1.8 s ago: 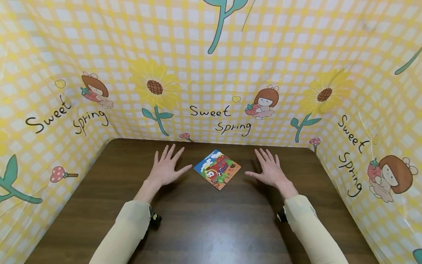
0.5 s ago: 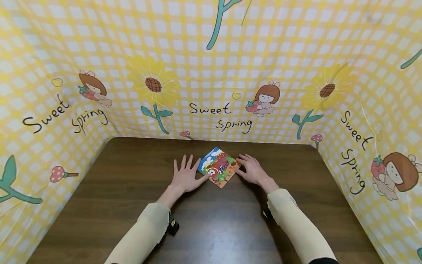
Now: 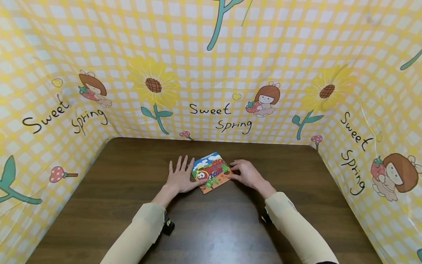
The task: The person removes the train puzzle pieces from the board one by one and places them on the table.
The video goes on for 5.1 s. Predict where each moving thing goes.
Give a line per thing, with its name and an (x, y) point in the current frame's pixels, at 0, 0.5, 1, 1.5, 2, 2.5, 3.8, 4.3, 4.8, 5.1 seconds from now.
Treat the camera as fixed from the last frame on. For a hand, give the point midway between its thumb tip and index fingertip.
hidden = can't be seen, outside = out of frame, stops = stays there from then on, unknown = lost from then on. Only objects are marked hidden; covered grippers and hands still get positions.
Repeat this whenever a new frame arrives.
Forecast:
square train puzzle board: (212, 172) (209, 171) (208, 171) (205, 172) (201, 174) stops
right hand: (222, 173) (217, 170) (214, 170) (212, 171) (208, 174) unknown

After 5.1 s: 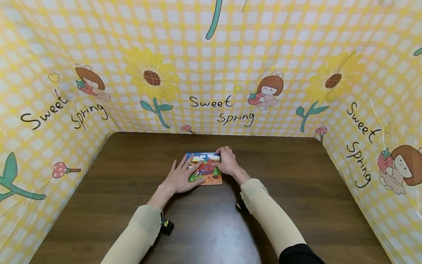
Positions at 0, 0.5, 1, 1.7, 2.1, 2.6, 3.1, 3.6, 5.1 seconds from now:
red and white puzzle piece: (214, 159) (215, 159) (214, 159) (213, 159) (213, 159) (213, 159) (215, 160) (225, 161) (253, 161)
right hand: (206, 158) (205, 157) (206, 159) (206, 158) (204, 158) (206, 157) (209, 158) (219, 159) (247, 159)

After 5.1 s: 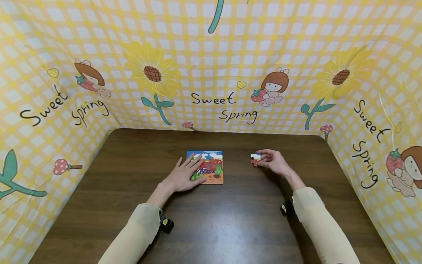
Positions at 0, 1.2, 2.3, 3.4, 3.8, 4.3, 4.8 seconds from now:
right hand: (249, 157) (245, 152) (206, 157) (206, 155) (207, 155) (204, 157) (202, 158)

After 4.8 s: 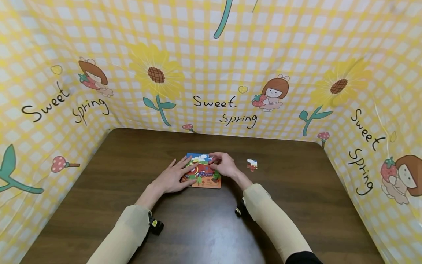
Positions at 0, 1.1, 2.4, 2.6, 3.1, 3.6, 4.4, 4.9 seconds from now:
blue sky puzzle piece with tabs: (204, 158) (203, 157) (203, 157) (205, 156) (214, 158) (225, 158) (238, 158) (238, 161)
right hand: (202, 160) (198, 157) (199, 157) (200, 156) (208, 158) (221, 158) (233, 159) (234, 162)

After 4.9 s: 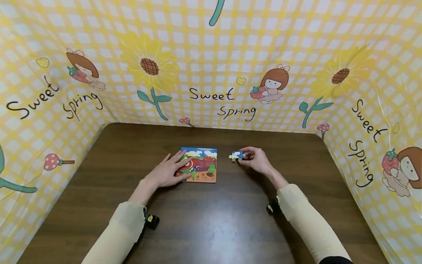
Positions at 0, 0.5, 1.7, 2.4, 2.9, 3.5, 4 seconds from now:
right hand: (232, 156) (233, 157) (231, 153) (209, 150) (192, 154) (185, 155) (184, 154)

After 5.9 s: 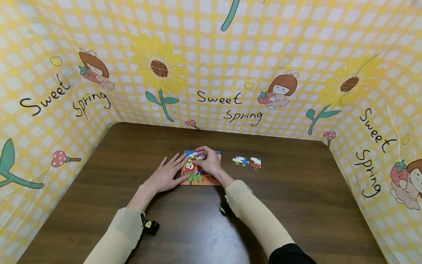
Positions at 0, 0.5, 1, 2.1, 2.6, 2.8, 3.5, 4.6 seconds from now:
blue, white and yellow corner puzzle piece: (193, 156) (196, 154) (214, 153) (229, 159) (228, 160) (228, 160) (228, 160) hidden
right hand: (187, 155) (193, 153) (208, 151) (222, 157) (223, 159) (223, 160) (220, 157) (205, 168)

